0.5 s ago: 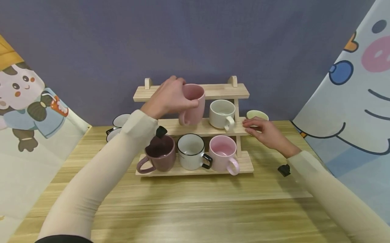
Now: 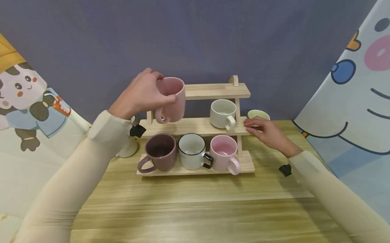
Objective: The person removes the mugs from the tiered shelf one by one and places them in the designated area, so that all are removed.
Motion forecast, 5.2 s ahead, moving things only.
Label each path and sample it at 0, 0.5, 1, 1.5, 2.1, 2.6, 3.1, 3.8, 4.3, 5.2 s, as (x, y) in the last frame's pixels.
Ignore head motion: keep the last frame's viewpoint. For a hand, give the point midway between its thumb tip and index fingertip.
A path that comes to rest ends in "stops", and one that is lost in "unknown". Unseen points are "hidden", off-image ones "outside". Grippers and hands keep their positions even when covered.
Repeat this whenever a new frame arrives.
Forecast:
large dusty pink mug: (171, 100) (138, 103) (113, 124) (106, 147) (112, 159) stops
left hand: (170, 87) (137, 90) (113, 115) (106, 142) (112, 156) (110, 154) (106, 155) (137, 131) (145, 128) (146, 131)
right hand: (249, 128) (248, 129) (248, 128) (248, 128) (248, 128) (248, 128) (248, 128) (248, 128) (248, 128) (233, 107)

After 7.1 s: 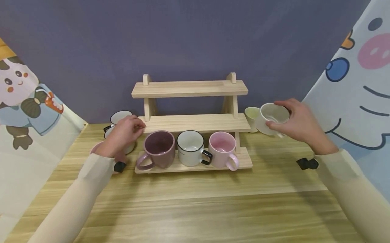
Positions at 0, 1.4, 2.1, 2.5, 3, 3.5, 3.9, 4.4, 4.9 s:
small cream mug: (272, 119) (258, 135) (256, 136) stops
right hand: (273, 113) (260, 131) (258, 132) (260, 132) (261, 126) (247, 125) (225, 137) (220, 144) (224, 144)

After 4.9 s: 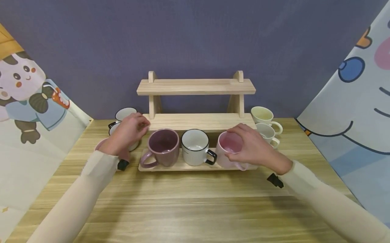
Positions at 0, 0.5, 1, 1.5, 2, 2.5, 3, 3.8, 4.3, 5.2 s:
light pink mug: (230, 149) (254, 147) (272, 149) (270, 150) (270, 150) (271, 150) (274, 151) stops
right hand: (229, 145) (254, 141) (272, 145) (271, 147) (272, 147) (273, 147) (276, 147) (266, 142) (252, 139) (198, 144)

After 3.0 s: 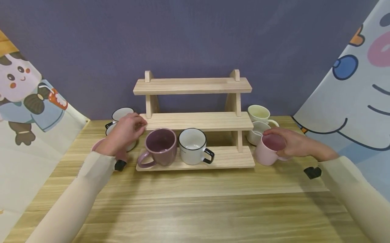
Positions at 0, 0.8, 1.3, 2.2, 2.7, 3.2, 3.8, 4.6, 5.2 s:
white mug with black rim and handle: (193, 146) (193, 146) (193, 146) (193, 146) (192, 146) (197, 149) (225, 148) (266, 153) (281, 169)
right hand: (273, 145) (263, 140) (248, 137) (195, 143) (189, 142) (195, 145) (224, 142) (266, 148) (283, 165)

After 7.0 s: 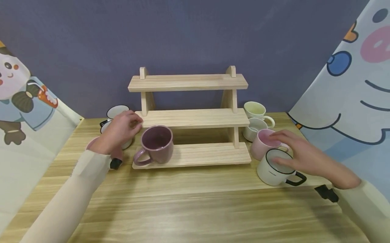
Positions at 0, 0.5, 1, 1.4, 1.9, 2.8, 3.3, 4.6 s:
dark mauve mug: (157, 144) (157, 144) (157, 144) (157, 144) (157, 144) (157, 144) (158, 145) (139, 152)
left hand: (142, 124) (142, 124) (142, 124) (142, 124) (142, 125) (160, 132) (163, 140) (142, 148)
right hand: (272, 149) (251, 127) (243, 121) stops

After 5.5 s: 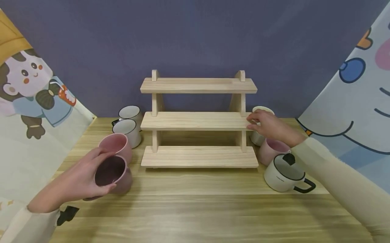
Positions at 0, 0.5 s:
left hand: (115, 172) (109, 177)

